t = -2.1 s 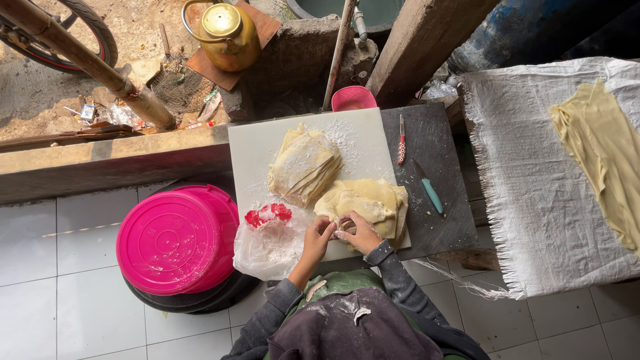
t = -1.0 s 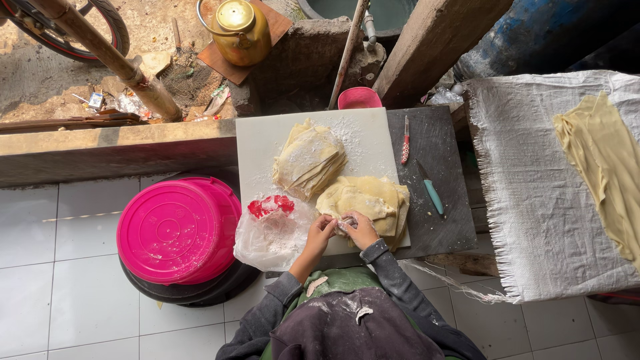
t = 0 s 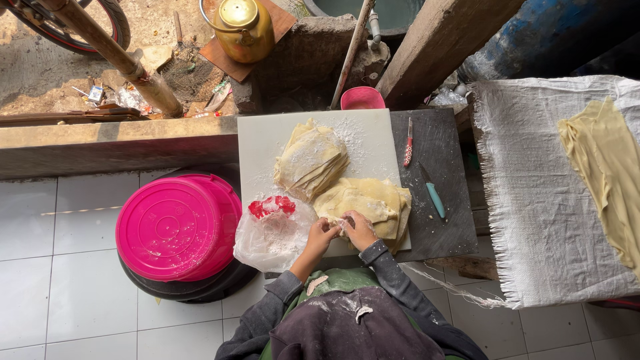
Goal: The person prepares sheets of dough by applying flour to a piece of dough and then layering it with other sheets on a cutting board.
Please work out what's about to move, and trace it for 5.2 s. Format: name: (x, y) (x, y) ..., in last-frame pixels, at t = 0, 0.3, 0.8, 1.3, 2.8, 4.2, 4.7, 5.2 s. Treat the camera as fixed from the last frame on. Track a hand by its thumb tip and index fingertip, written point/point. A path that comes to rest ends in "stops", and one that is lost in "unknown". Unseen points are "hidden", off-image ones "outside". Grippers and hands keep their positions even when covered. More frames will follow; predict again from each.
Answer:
narrow strip of dough: (350, 213) (341, 217) (340, 209) (341, 219) (227, 277) (210, 308) (222, 306) (261, 285)
left hand: (340, 225)/(337, 224) (326, 218)/(329, 215) (335, 216)/(338, 218) (311, 224)/(305, 218) (224, 268)/(221, 265) (213, 298)/(209, 297) (221, 295)/(217, 293) (260, 280)/(253, 272)
right hand: (343, 220)/(344, 217) (354, 211)/(355, 209) (350, 210)/(349, 205) (392, 173)/(390, 164) (286, 227)/(282, 224) (312, 136)/(316, 120) (316, 148)/(319, 130) (293, 219)/(282, 209)

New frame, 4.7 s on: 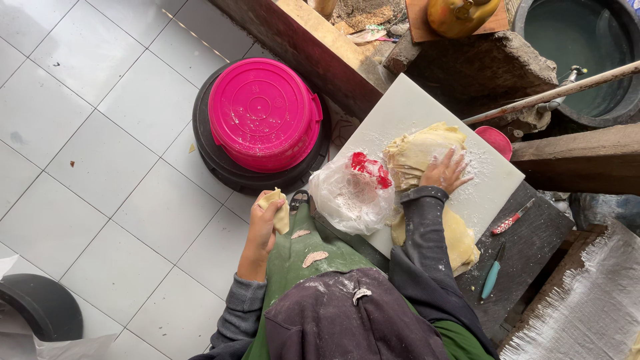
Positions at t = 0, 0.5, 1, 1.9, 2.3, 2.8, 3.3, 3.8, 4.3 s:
narrow strip of dough: (275, 209) (316, 222) (351, 198) (433, 138) stops
left hand: (281, 200)/(278, 197) (323, 218)/(321, 207) (326, 213)/(326, 197) (272, 213)/(279, 200) (268, 213)/(275, 203) (278, 214)/(286, 204) (278, 212)/(285, 203) (314, 217)/(324, 209) (319, 222)/(327, 215)
right hand: (435, 156)/(451, 144) (371, 194)/(371, 179) (371, 197)/(365, 188) (357, 192)/(354, 192) (415, 140)/(429, 127) (404, 138)/(415, 122) (439, 207)/(456, 201) (419, 203)/(432, 196) (431, 186)/(436, 179)

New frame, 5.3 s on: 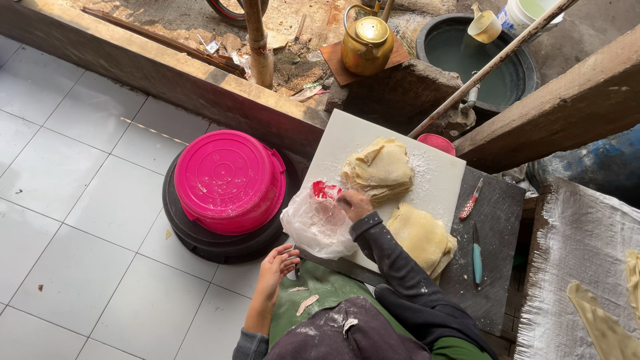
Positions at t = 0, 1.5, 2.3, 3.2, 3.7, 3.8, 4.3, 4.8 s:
square dough sheet: (418, 234) (418, 234) (403, 232) (405, 233) (282, 221) (280, 222) (298, 220) (306, 219)
left hand: (284, 254)/(291, 246) (291, 245)/(298, 237) (365, 257)/(369, 250) (361, 249)/(374, 247) (267, 203)/(287, 187) (261, 203)/(281, 188) (276, 213)/(300, 200) (282, 208)/(307, 203)
right hand: (341, 202)/(340, 200) (390, 164)/(401, 151) (411, 238)/(423, 223) (365, 260)/(367, 253) (319, 224)/(316, 219) (319, 225)/(312, 213) (300, 215)/(302, 190) (335, 193)/(335, 182)

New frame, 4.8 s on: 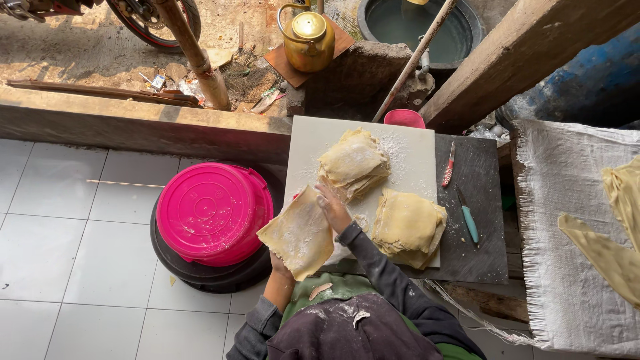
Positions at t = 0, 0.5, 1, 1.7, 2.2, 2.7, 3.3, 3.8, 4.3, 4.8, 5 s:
square dough sheet: (299, 234) (318, 214) (311, 231) (351, 157) stops
square dough sheet: (408, 223) (408, 223) (408, 223) (408, 223) (402, 212) (349, 216) (289, 248) (301, 243) (304, 237) (310, 243) (305, 244)
left hand: (273, 228)/(295, 214) (295, 232)/(307, 221) (301, 261)/(302, 247) (287, 217)/(293, 204) (308, 226)/(315, 215) (341, 217)/(351, 212) (267, 231)/(279, 231) (293, 243)/(303, 232) (277, 239)/(294, 231) (308, 270)/(307, 262) (309, 274)/(302, 262)
right hand: (320, 197)/(317, 185) (295, 241)/(295, 236) (343, 196)/(338, 191) (390, 149)/(391, 139) (403, 194)/(409, 187) (338, 248)/(338, 239) (313, 222)/(311, 219) (299, 230)/(296, 202) (315, 218)/(317, 218) (296, 257)/(282, 236) (315, 209)/(316, 187)

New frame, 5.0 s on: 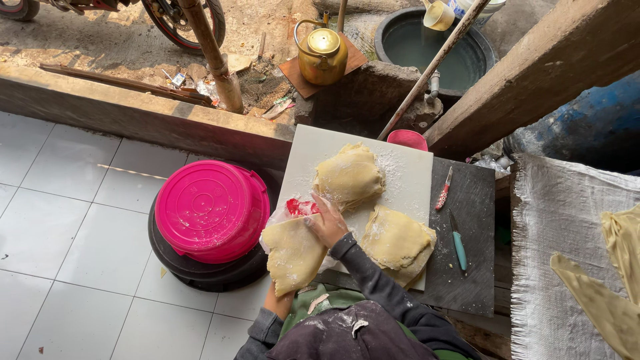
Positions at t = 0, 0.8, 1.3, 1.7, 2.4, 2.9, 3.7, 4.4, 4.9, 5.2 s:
square dough sheet: (294, 253) (353, 173) stops
ragged-edged dough sheet: (398, 238) (398, 238) (389, 235) (404, 227) (407, 228) (405, 228) (397, 235) (391, 236) (339, 225) (344, 236)
left hand: (295, 284)/(290, 271) (285, 232)/(299, 221) (331, 236)/(345, 232) (379, 233)/(383, 236) (383, 228)/(384, 228) (386, 231)/(386, 231) (390, 239)/(394, 232) (377, 238)/(376, 235) (338, 250)/(336, 244) (289, 230)/(329, 235)
right hand: (309, 219)/(313, 199) (394, 208)/(402, 198) (399, 220)/(406, 212) (387, 237)/(389, 230) (388, 239)/(393, 232) (391, 241)/(397, 239) (394, 230)/(396, 226) (409, 227)/(409, 225) (374, 229)/(370, 217) (356, 231)/(340, 224)

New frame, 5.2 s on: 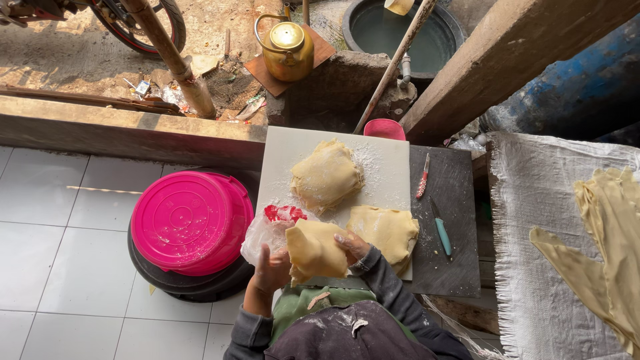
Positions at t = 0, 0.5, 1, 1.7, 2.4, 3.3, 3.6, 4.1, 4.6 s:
ragged-edged dough sheet: (317, 250) (275, 252) (237, 270) (272, 258) (275, 248) (275, 252) (269, 243) (317, 177) (326, 173)
left hand: (264, 246)/(306, 244) (262, 241)/(284, 231) (227, 255)/(245, 240) (265, 249)/(282, 237) (254, 242)/(278, 227) (288, 277)/(288, 270) (274, 258)/(281, 246) (277, 184)/(286, 174) (265, 235)/(276, 222)
right hand: (335, 235)/(320, 229) (316, 221)/(311, 213) (290, 246)/(289, 245) (264, 261)/(254, 242) (267, 256)/(262, 252) (272, 241)/(267, 217) (274, 249)/(268, 227) (345, 167)/(348, 159) (380, 221)/(386, 210)

